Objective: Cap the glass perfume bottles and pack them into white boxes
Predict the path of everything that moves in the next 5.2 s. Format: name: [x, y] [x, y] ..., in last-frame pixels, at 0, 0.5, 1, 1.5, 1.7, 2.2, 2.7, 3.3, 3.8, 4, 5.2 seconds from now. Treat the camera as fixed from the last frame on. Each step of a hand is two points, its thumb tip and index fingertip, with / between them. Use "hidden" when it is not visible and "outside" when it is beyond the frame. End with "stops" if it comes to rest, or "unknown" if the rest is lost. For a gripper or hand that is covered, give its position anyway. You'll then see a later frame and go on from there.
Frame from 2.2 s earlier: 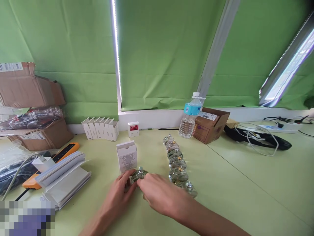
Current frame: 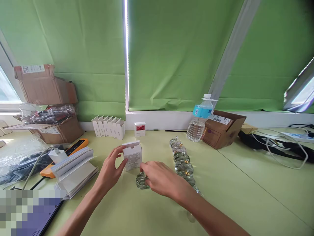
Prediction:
clear glass perfume bottle: [142, 181] [140, 172] [141, 160] [138, 168] [138, 167] [141, 167] hidden hidden hidden hidden hidden
large silver bottle cap: hidden [151, 164] [150, 156] [146, 160] [145, 162] [142, 166] hidden hidden hidden hidden hidden
white perfume box with green picture: [132, 156] [137, 159] [139, 168] [138, 167] [139, 167] [141, 165] [140, 165] [139, 166] [140, 167] [140, 167] [143, 167]
left hand: [126, 158]/[127, 148] [128, 168]/[134, 166] [132, 172]/[136, 169] [134, 175]/[135, 162] [134, 176]/[137, 162] [133, 174]/[138, 159] [134, 168]/[136, 159] [134, 164]/[130, 156] [134, 169]/[138, 159] [134, 167]/[138, 159] [131, 166]/[134, 170]
right hand: [152, 178]/[147, 178] [150, 175]/[144, 166] [151, 162]/[144, 155] [144, 170]/[142, 169] [146, 171]/[145, 175] [155, 165]/[156, 168] [150, 164]/[147, 167] [150, 167]/[146, 158] [146, 164]/[144, 164] [145, 163]/[145, 164] [147, 162]/[144, 155]

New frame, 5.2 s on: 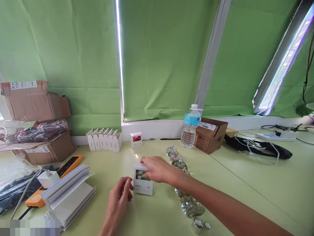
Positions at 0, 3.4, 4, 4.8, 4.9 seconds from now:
white perfume box with green picture: [143, 180] [148, 138] stops

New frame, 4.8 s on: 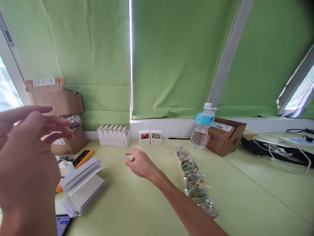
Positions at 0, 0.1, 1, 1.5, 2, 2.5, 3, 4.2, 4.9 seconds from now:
white perfume box: [126, 138] [126, 138] [128, 155] [151, 167] [151, 169] [153, 169] [155, 167] [161, 178] [160, 179]
white cardboard box liner: hidden hidden hidden hidden [83, 176] [76, 174] [107, 164] [162, 150] [164, 148]
right hand: [126, 160]/[125, 153] [124, 154]/[124, 149] [129, 151]/[127, 157] [141, 182]/[140, 183] [144, 192]/[139, 189] [153, 181]/[148, 181] [151, 179]/[152, 181] [165, 149]/[163, 148] [172, 148]/[169, 146]

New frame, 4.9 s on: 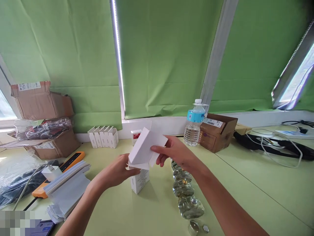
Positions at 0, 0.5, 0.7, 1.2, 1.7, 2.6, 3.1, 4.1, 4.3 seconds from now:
white cardboard box liner: [147, 148] [140, 158] [143, 156] [142, 157] [139, 160] [138, 166] [141, 168] hidden hidden
small silver bottle collar: [205, 229] [205, 229] [205, 229] [205, 229] [205, 229] [205, 229] [205, 229] [208, 218] [208, 216]
left hand: [140, 172]/[141, 166] [139, 177]/[145, 164] [136, 179]/[143, 164] [138, 170]/[143, 166] [137, 168]/[142, 161] [134, 177]/[137, 163] [136, 167]/[135, 161] [186, 214]/[187, 204] [187, 214]/[189, 204]
right hand: [152, 148]/[151, 146] [143, 157]/[142, 153] [147, 156]/[147, 154] [145, 158]/[146, 153] [145, 153]/[142, 148] [142, 170]/[140, 174] [156, 154]/[152, 155] [208, 230]/outside [211, 219]/[209, 223]

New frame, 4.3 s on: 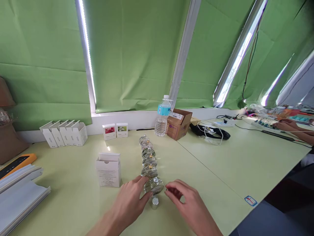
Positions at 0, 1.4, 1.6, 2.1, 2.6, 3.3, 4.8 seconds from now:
white perfume box: [109, 170] [109, 170] [109, 170] [109, 170] [109, 170] [109, 170] [109, 179]
clear glass perfume bottle: [154, 186] [146, 196] [145, 196] [145, 194] [142, 197] [137, 199] [105, 165]
small silver bottle collar: [166, 189] [146, 185] [147, 185] hidden hidden hidden hidden
large silver bottle cap: [155, 203] [155, 203] [155, 203] [155, 203] [155, 189] [144, 190] [106, 158]
left hand: [150, 192]/[153, 183] [142, 203]/[141, 198] [142, 202]/[141, 197] [139, 201]/[138, 199] [137, 205]/[136, 201] [133, 214]/[135, 195] [102, 174]/[106, 162]
right hand: [167, 191]/[166, 194] [150, 188]/[144, 195] [150, 187]/[144, 196] [155, 198]/[158, 194] [157, 194]/[156, 183] [143, 197]/[141, 187] [103, 171]/[110, 168]

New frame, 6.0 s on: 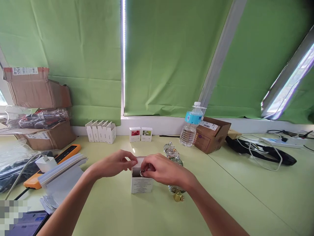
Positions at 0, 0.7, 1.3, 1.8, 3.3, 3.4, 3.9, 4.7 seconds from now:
white perfume box: [141, 180] [142, 177] [142, 180] [142, 180] [141, 184] [139, 185] [138, 182] [137, 141]
left hand: [136, 164]/[137, 164] [140, 160]/[137, 167] [142, 176]/[141, 168] [139, 172]/[140, 171] [138, 175]/[139, 172] [139, 176]/[139, 172] [133, 192]/[139, 163] [131, 171]/[127, 161]
right hand: [146, 174]/[144, 175] [150, 166]/[148, 157] [150, 170]/[156, 179] [150, 171]/[161, 177] [140, 164]/[150, 178] [137, 164]/[148, 177] [135, 173]/[134, 167] [134, 141]/[134, 137]

